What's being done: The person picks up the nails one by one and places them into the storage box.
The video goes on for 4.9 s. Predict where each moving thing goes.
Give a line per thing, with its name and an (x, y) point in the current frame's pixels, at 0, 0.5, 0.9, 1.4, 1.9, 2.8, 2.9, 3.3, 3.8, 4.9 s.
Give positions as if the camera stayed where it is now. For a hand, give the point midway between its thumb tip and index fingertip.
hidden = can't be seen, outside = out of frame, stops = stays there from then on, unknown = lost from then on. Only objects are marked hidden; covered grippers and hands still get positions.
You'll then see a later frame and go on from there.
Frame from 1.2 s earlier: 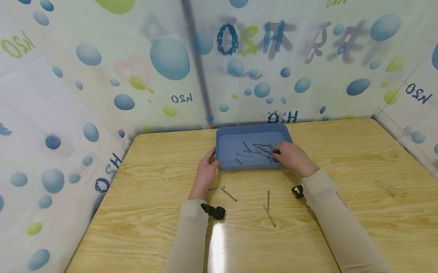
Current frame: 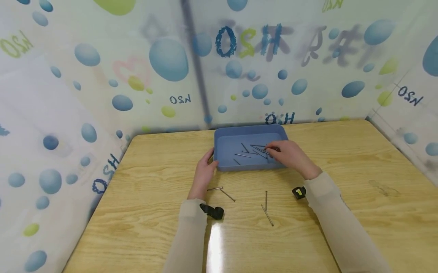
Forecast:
metal nail: (266, 200) (266, 200) (266, 200) (266, 200) (264, 199) (255, 190) (254, 187) (253, 185) hidden (248, 162)
right hand: (262, 151) (254, 165) (255, 181) (260, 188) (261, 196) (256, 191) (254, 189) (251, 187) (250, 190) (247, 169)

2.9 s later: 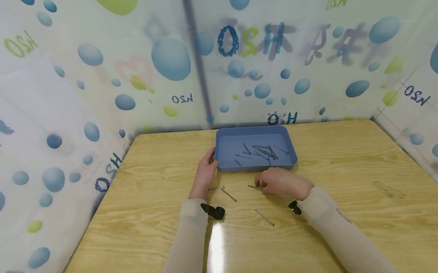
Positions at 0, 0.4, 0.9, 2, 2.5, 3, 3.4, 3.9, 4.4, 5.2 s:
metal nail: (256, 187) (255, 185) hidden (250, 162) (255, 156) stops
right hand: (256, 189) (253, 187) (252, 190) (249, 169) (256, 160) (256, 161) (256, 165) (258, 166) (260, 166) (255, 161)

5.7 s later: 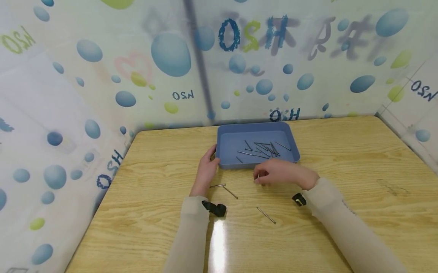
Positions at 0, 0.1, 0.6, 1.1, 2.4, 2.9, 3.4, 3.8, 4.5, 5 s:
metal nail: (266, 215) (266, 215) (266, 215) (267, 215) hidden hidden hidden (262, 192) (248, 173) (244, 150)
right hand: (251, 183) (252, 187) (257, 207) (260, 209) (252, 196) (251, 193) (254, 190) (250, 187) (246, 166) (243, 148)

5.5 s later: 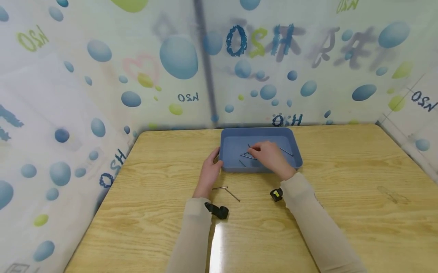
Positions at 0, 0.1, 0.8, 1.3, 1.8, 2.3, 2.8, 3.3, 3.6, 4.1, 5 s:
metal nail: (220, 187) (220, 187) (220, 187) (220, 187) (220, 187) (220, 187) (220, 187) (218, 189) (221, 190) (228, 188) (232, 176)
right hand: (245, 154) (244, 155) (243, 160) (243, 158) (239, 159) (229, 178) (227, 192) (224, 190) (228, 190) (235, 189) (225, 178)

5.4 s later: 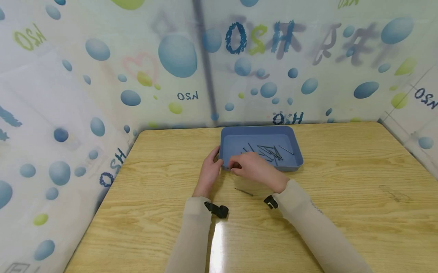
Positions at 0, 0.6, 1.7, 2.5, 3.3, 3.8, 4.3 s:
metal nail: (230, 168) (236, 154) (244, 155) stops
right hand: (226, 172) (232, 158) (239, 156) (239, 160) (239, 158) (235, 161) (238, 173)

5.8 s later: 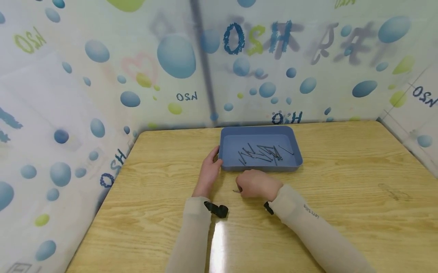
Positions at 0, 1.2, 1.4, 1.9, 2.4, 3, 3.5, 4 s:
metal nail: (239, 192) (234, 187) (235, 183) (241, 177) (247, 161) (248, 159) (254, 153) (261, 150)
right hand: (241, 194) (230, 188) (231, 184) (231, 174) (240, 163) (244, 161) (252, 151) (259, 147)

